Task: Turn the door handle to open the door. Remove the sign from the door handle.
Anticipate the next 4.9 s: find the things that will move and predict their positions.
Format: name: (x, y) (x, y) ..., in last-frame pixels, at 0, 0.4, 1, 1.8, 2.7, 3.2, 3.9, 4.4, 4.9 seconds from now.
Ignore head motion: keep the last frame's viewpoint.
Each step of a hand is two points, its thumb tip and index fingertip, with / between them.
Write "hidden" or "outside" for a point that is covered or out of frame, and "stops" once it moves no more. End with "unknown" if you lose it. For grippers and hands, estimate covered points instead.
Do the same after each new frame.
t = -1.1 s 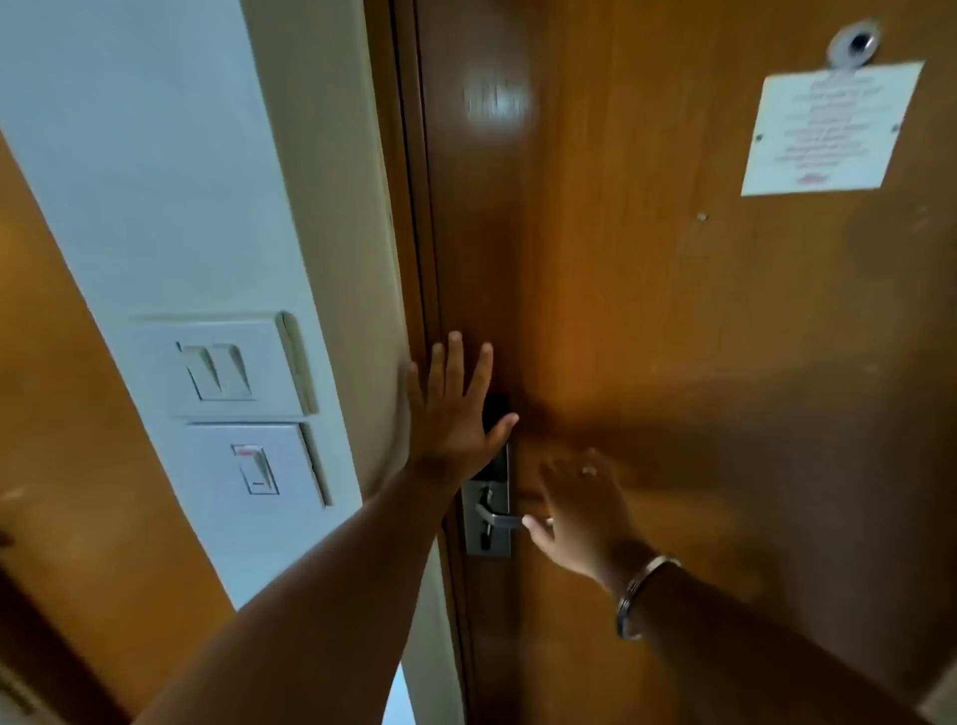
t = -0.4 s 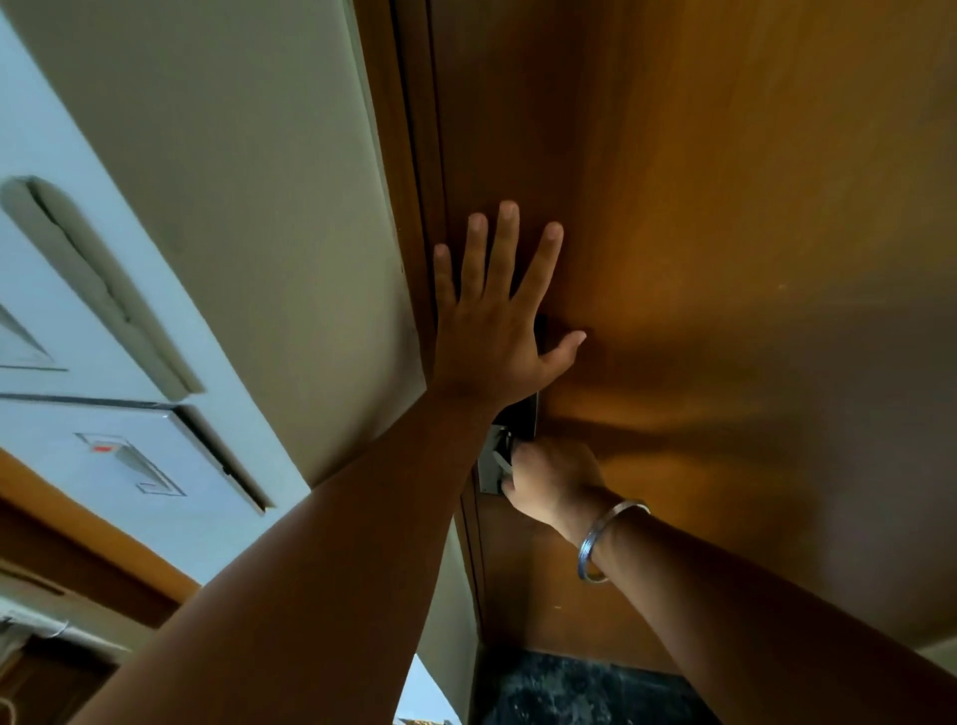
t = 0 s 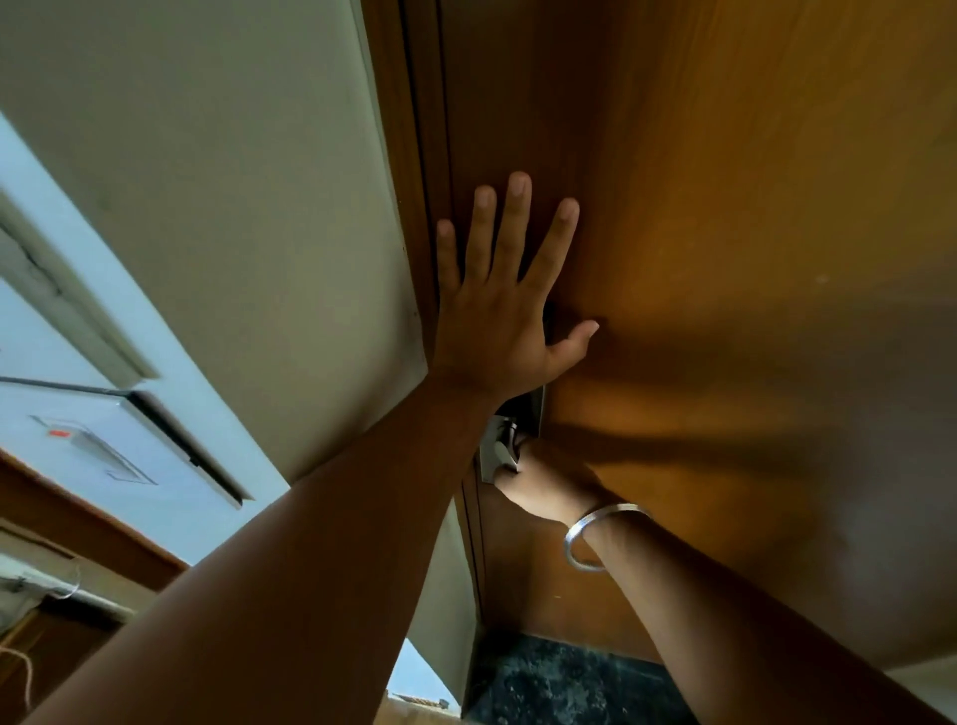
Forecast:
brown wooden door: (703, 284) (772, 262) outside hidden hidden hidden hidden hidden hidden
silver lever door handle: (517, 465) (519, 473) (525, 576) outside stops
left hand: (588, 311)/(550, 201) (586, 321)/(548, 203) (593, 398)/(562, 276) outside/(389, 655) outside unknown
right hand: (502, 464)/(512, 463) (517, 472)/(526, 481) (504, 580)/(527, 579) unknown

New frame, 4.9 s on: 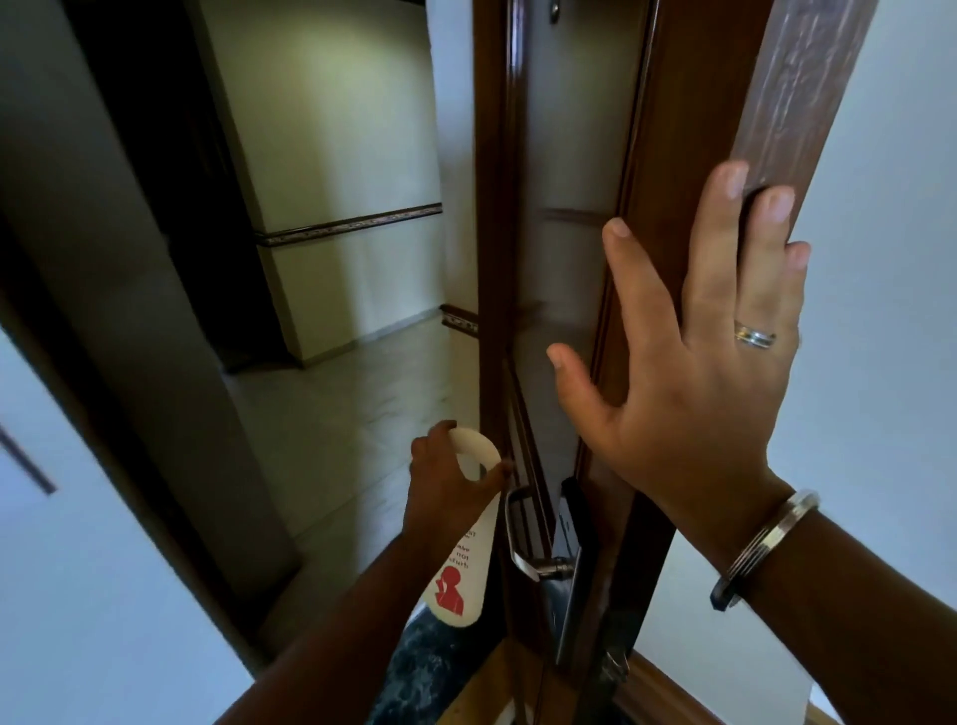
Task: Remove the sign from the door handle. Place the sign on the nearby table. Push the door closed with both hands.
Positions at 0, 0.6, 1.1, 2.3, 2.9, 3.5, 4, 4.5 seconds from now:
brown wooden door: (591, 329) (457, 403) (413, 356) (413, 356) (413, 356) (464, 210) (375, 187) (337, 184)
white do-not-disturb hanger sign: (464, 535) outside (499, 645) (664, 590) (698, 557) hidden hidden hidden
left hand: (512, 464)/(454, 420) (334, 515)/(222, 480) (418, 519)/(385, 506) (614, 587)/(616, 586) (555, 538)/(526, 508) (345, 372)/(274, 325) (277, 353)/(211, 306) (231, 335)/(169, 282)
right hand: (575, 320)/(636, 214) (374, 494)/(375, 361) (504, 604)/(494, 582) (683, 609)/(680, 606) (585, 522)/(565, 490) (349, 373)/(339, 299) (306, 349)/(311, 283) (281, 350)/(269, 274)

